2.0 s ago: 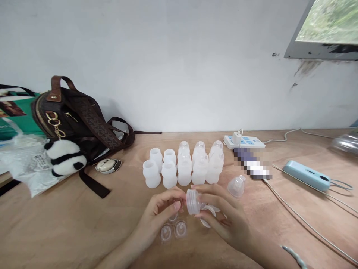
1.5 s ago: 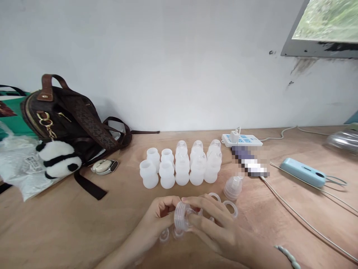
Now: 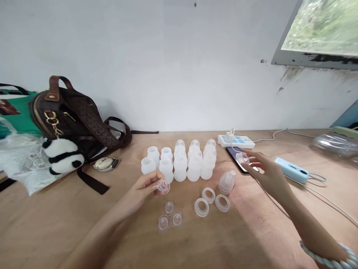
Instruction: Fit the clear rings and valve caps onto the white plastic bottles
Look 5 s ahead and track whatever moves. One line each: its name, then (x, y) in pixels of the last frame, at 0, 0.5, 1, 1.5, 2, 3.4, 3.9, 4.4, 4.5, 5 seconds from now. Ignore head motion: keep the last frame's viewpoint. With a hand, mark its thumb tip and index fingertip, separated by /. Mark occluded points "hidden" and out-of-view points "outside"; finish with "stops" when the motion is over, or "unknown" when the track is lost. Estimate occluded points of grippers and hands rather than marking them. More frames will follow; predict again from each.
clear screw ring: (242, 158) (209, 198) (217, 215) stops
clear silicone nipple: (163, 187) (156, 201) (156, 203) (156, 202) (156, 205) (166, 204) stops
white plastic bottle: (180, 169) (180, 169) (180, 169) (180, 169) (180, 169) (191, 181) (176, 190) (145, 184) (139, 182) (158, 181)
clear dome cap: (180, 152) (180, 152) (180, 152) (180, 152) (180, 152) (216, 167) (210, 186) (277, 147) (266, 148) (229, 174)
clear screw ring: (180, 158) (180, 158) (180, 158) (180, 158) (180, 158) (209, 173) (199, 187) (163, 170) (157, 167) (180, 170)
clear silicone nipple: hidden hidden hidden hidden hidden (215, 169) (207, 186) (170, 164) (164, 160) (188, 166)
left hand: (167, 180)/(162, 189) (154, 197)/(152, 202) (154, 195)/(157, 200) (157, 192)/(157, 199) (157, 192)/(167, 197) (166, 202)/(173, 203) (175, 199)/(172, 182) unknown
right hand: (242, 162)/(240, 153) (215, 201)/(204, 195) (227, 219)/(211, 200) (217, 212)/(210, 197) (182, 161)/(178, 152) (218, 175)/(216, 158) (200, 187)/(200, 181) (268, 147)/(258, 144) (254, 149)/(254, 144) (236, 162)/(233, 153)

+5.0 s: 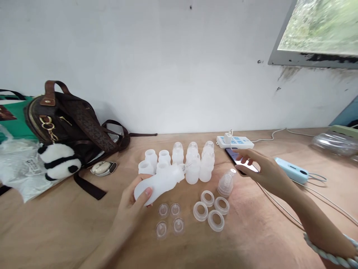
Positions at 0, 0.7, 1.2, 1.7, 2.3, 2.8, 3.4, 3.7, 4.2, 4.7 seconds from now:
white plastic bottle: (156, 185) (179, 194) (180, 193) (185, 203) (166, 182) (185, 184) (176, 174) stops
clear screw ring: (177, 173) (201, 187) (200, 180) (203, 185) (211, 184) (202, 198) (177, 181) (177, 179) (186, 192) (179, 208)
clear silicone nipple: (185, 170) (208, 185) (208, 176) (208, 181) (218, 183) (212, 197) (178, 182) (184, 179) (195, 195) (186, 209)
left hand: (155, 183)/(156, 186) (177, 198)/(173, 190) (176, 202)/(174, 186) (176, 205)/(186, 207) (160, 180)/(162, 182) (170, 193)/(171, 179) (150, 188)/(153, 181) (154, 187)/(157, 180) (181, 194)/(188, 199) (188, 205)/(190, 214)
right hand: (235, 164)/(232, 155) (196, 185)/(195, 186) (212, 173)/(208, 158) (200, 177)/(198, 184) (211, 189)/(203, 179) (195, 208)/(197, 191) (174, 186)/(175, 180) (175, 184)/(176, 175) (188, 203)/(188, 193) (187, 216)/(181, 212)

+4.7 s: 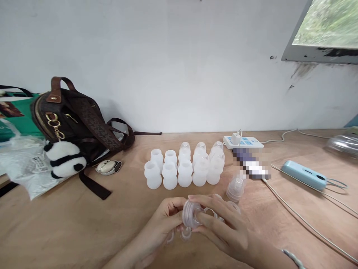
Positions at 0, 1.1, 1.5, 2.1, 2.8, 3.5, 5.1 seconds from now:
clear screw ring: (190, 214) (238, 170) (218, 203) (208, 231) (199, 220) stops
clear silicone nipple: (197, 215) (159, 191) (157, 218) (157, 220) (156, 223) (155, 211) hidden
white plastic bottle: (185, 155) (185, 155) (185, 155) (185, 155) (185, 155) (185, 155) (177, 225)
clear dome cap: (185, 146) (185, 146) (185, 146) (185, 146) (185, 146) (185, 146) (307, 172)
clear screw ring: (185, 151) (185, 151) (185, 151) (185, 151) (185, 151) (185, 151) (209, 207)
left hand: (200, 212)/(201, 221) (161, 187)/(156, 200) (160, 209)/(153, 219) (160, 208)/(155, 218) (159, 211)/(158, 218) (159, 218)/(161, 211) (178, 256)/(175, 220)
right hand: (199, 223)/(193, 219) (239, 177)/(235, 161) (224, 206)/(213, 198) (210, 241)/(205, 234) (198, 229)/(196, 215) (201, 171)/(195, 170) (281, 170)/(269, 179)

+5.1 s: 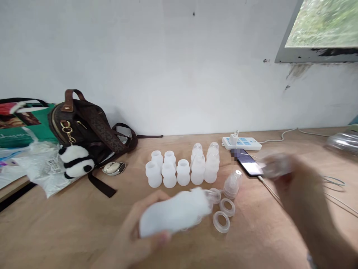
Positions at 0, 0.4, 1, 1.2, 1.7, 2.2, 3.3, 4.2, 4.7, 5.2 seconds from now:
white plastic bottle: (169, 214) (134, 203) (169, 188) (174, 191) (184, 207) (173, 198) (162, 180) (189, 182) (182, 176) (183, 175)
clear dome cap: (274, 165) (270, 159) (230, 178) stops
clear screw ring: (201, 201) (158, 182) (190, 173) (194, 175) (204, 194) (196, 183) (206, 189) (197, 183) (183, 177) (185, 193)
clear silicone nipple: (213, 197) (165, 174) (198, 166) (201, 168) (211, 189) (203, 179) (212, 186) (200, 184) (186, 178) (194, 196)
left hand: (170, 239)/(170, 212) (137, 208)/(139, 201) (176, 198)/(172, 186) (180, 201)/(175, 184) (185, 214)/(185, 195) (176, 208)/(172, 192) (164, 184)/(167, 181) (162, 193)/(162, 176) (161, 193)/(163, 176) (179, 196)/(184, 204)
right hand: (263, 166)/(255, 175) (262, 161)/(262, 156) (241, 159)/(240, 156) (225, 162)/(222, 161) (198, 188)/(201, 192) (200, 204)/(201, 169) (207, 196)/(207, 168) (189, 188)/(193, 186) (177, 181)/(181, 171) (189, 203)/(187, 194)

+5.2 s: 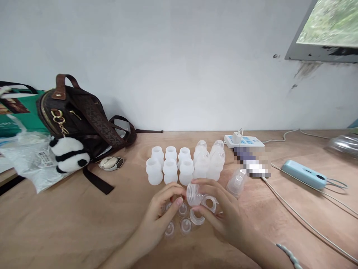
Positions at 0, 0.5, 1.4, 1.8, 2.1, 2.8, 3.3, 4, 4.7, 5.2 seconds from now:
clear screw ring: (193, 194) (184, 212) (192, 222) (239, 163) (217, 187) (211, 229) stops
clear silicone nipple: (202, 197) (192, 211) (204, 217) (150, 207) (155, 219) stops
white plastic bottle: (200, 170) (200, 170) (200, 170) (200, 170) (200, 170) (200, 170) (200, 170) (175, 207) (156, 205) (144, 204)
clear dome cap: (203, 155) (203, 155) (203, 155) (203, 155) (203, 155) (203, 155) (203, 155) (214, 196) (239, 196) (250, 195)
clear screw ring: (202, 161) (202, 161) (202, 161) (202, 161) (202, 161) (202, 161) (202, 161) (201, 199) (182, 192) (170, 188)
clear silicone nipple: hidden hidden hidden hidden hidden hidden hidden (212, 196) (191, 188) (179, 184)
left hand: (185, 197)/(190, 204) (196, 210)/(196, 223) (199, 223)/(197, 231) (150, 203)/(148, 212) (153, 210)/(152, 220) (155, 188)/(156, 186) (157, 183)/(163, 186) (181, 216)/(177, 197) unknown
right hand: (196, 204)/(194, 194) (194, 222)/(187, 216) (191, 254)/(189, 216) (242, 159)/(236, 162) (218, 192)/(212, 180) (214, 219)/(208, 206) (200, 159)/(205, 155) (199, 199)/(208, 196) unknown

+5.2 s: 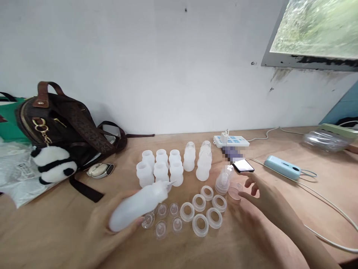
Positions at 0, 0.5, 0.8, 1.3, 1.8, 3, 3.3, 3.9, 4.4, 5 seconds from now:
white plastic bottle: (134, 208) (172, 204) (166, 205) (172, 205) (158, 198) (190, 172) stops
clear screw ring: (161, 191) (191, 193) (190, 200) (193, 195) (202, 184) (192, 184) (192, 183) (177, 214) (176, 222) (181, 235)
clear silicone nipple: (169, 185) (199, 190) (197, 197) (199, 192) (209, 184) (199, 183) (197, 181) (184, 212) (184, 221) (190, 232)
left hand: (141, 210)/(136, 196) (175, 210)/(174, 192) (168, 206)/(167, 200) (173, 208)/(170, 192) (151, 189)/(167, 196) (164, 199)/(164, 184) (163, 199)/(165, 186) (178, 209)/(183, 222) (180, 216)/(177, 231) (180, 228)/(170, 243)
right hand: (238, 189)/(238, 177) (185, 193)/(187, 194) (185, 206)/(182, 196) (197, 183)/(188, 173) (203, 192)/(200, 178) (189, 189)/(191, 180) (188, 188)/(190, 177) (187, 218)/(182, 218) (180, 226)/(174, 213) (181, 257)/(174, 229)

